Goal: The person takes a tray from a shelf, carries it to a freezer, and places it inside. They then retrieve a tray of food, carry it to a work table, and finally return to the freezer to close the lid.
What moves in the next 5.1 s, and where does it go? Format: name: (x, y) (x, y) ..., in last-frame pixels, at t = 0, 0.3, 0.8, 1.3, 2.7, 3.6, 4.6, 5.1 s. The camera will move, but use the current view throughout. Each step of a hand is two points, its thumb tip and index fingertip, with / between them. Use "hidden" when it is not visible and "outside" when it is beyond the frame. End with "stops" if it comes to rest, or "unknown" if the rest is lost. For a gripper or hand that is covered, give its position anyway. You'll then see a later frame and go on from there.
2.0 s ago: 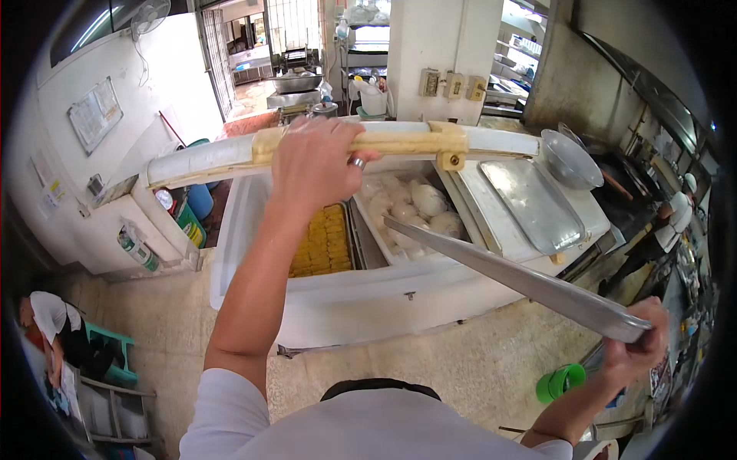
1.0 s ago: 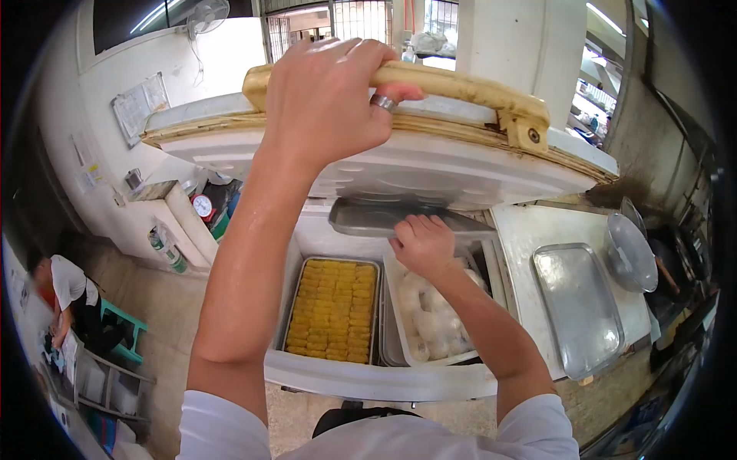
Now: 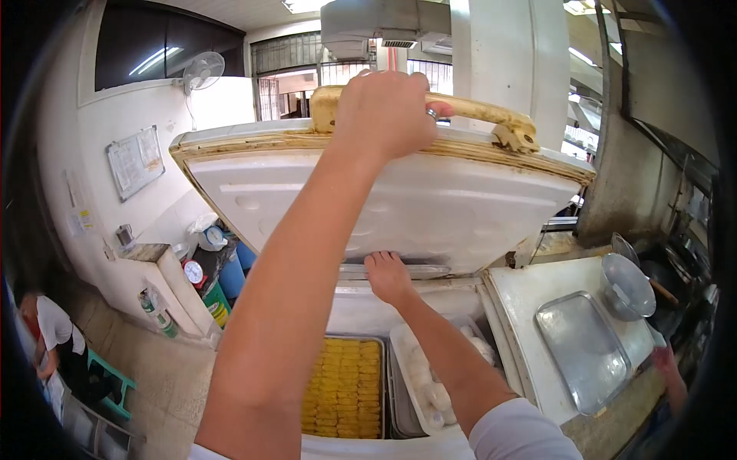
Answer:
white chest freezer lid with yellowed handle: (386, 195) (384, 201) (391, 196) (369, 213) stops
empty metal tray: (583, 350) (583, 350) (583, 350) (583, 350) (493, 346) (360, 363) (342, 388) (337, 387)
left hand: (423, 111)/(414, 104) (418, 113)/(407, 103) (412, 88)/(404, 79) (383, 284)/(379, 266) (407, 406)/(420, 397) (305, 363)/(296, 357) (314, 376)/(288, 369) (339, 392)/(324, 373)
right hand: (370, 273)/(370, 264) (385, 277)/(390, 264) (387, 268)/(390, 255) (521, 339)/(541, 322) (587, 301)/(594, 296) (389, 368)/(401, 376) (379, 388)/(389, 393) (372, 390)/(381, 394)

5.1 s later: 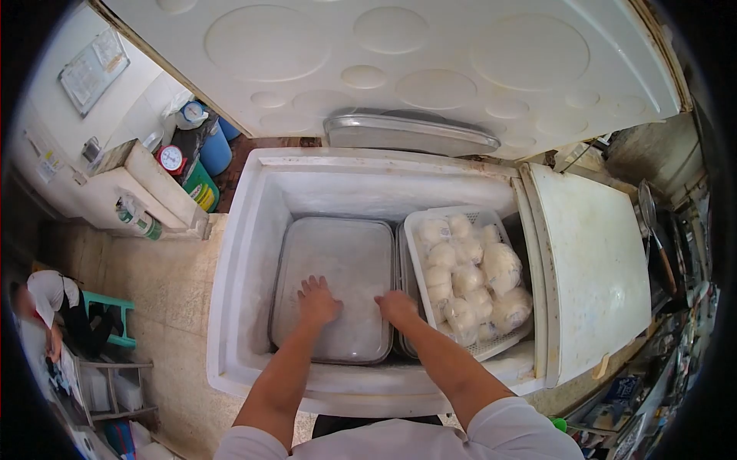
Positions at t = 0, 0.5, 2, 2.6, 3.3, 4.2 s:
left hand: (338, 303)/(319, 277) (321, 323)/(308, 289) outside outside unknown
right hand: (378, 300)/(388, 304) (363, 335)/(358, 302) outside outside unknown

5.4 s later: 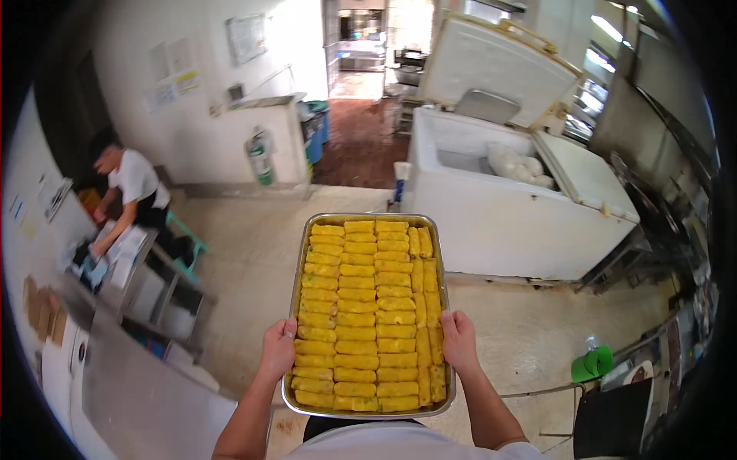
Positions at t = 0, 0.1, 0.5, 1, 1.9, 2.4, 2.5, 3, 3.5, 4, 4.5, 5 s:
white chest freezer lid with yellowed handle: (497, 69) (497, 69) (497, 69) (497, 69) (497, 69) (497, 69) (497, 69) (497, 69) (451, 2) outside outside (635, 382)
empty metal tray: (487, 106) (487, 106) (487, 106) (487, 106) (487, 106) (487, 106) (487, 106) (487, 106) (454, 138) (461, 135) (664, 291) hidden
metal tray of yellow spring rolls: (368, 313) (365, 313) (338, 312) (337, 345) (363, 324) (370, 314) stops
left hand: (292, 320)/(302, 330) (292, 314)/(301, 324) (288, 297)/(294, 309) (269, 309)/(281, 320) (290, 332)/(281, 332) (330, 341)/(287, 326) (329, 341)/(286, 326) (393, 286)/(381, 253) unknown
right hand: (446, 313)/(444, 327) (442, 317)/(442, 332) (430, 330)/(428, 345) (436, 338)/(439, 349) (432, 312)/(437, 322) (411, 321)/(438, 320) (405, 327)/(431, 326) (429, 286)/(445, 260) (450, 137)/(450, 112) (443, 134)/(449, 119) (673, 323)/(701, 312) unknown

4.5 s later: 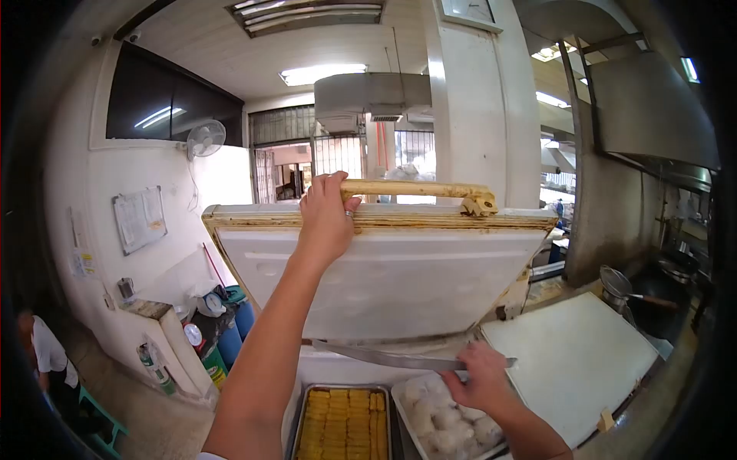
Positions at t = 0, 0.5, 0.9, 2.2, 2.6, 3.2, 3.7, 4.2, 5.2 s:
white chest freezer lid with yellowed handle: (378, 270) (345, 383) outside (387, 365) stops
empty metal tray: (409, 359) outside hidden hidden hidden hidden hidden hidden hidden
left hand: (351, 196)/(342, 174) (360, 374)/(357, 350) outside unknown

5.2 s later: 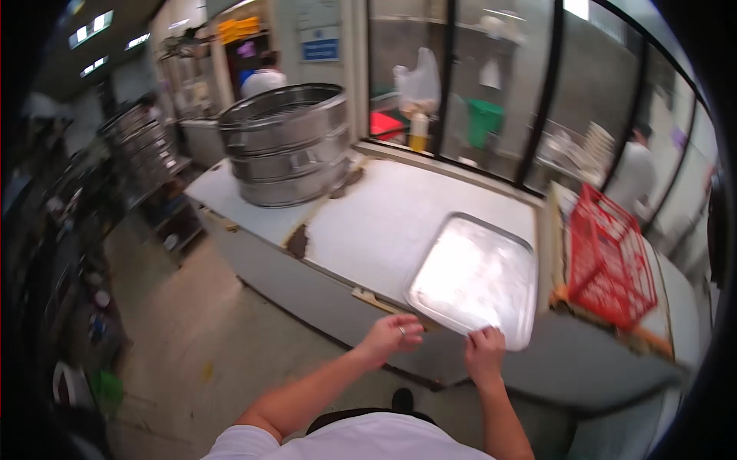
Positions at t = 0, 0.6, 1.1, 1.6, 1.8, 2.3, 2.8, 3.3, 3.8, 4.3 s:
empty metal tray: (476, 278) (457, 250) (457, 250) hidden hidden hidden hidden hidden hidden hidden
left hand: (413, 320)/(417, 320) (340, 318)/(347, 320) (215, 359)/(216, 355) (146, 303)/(148, 302) (129, 292)/(130, 291) (101, 269)/(102, 269) (98, 228)/(99, 228) (88, 223)/(88, 224) (89, 205)/(89, 206) (83, 206)/(83, 207)
right hand: (468, 339)/(472, 336) (374, 311)/(374, 310) (221, 348)/(222, 345) (156, 291)/(154, 288) (131, 272)/(129, 271) (98, 253)/(99, 253) (102, 220)/(103, 221) (86, 215)/(87, 216) (93, 203)/(94, 204) (83, 201)/(83, 202)

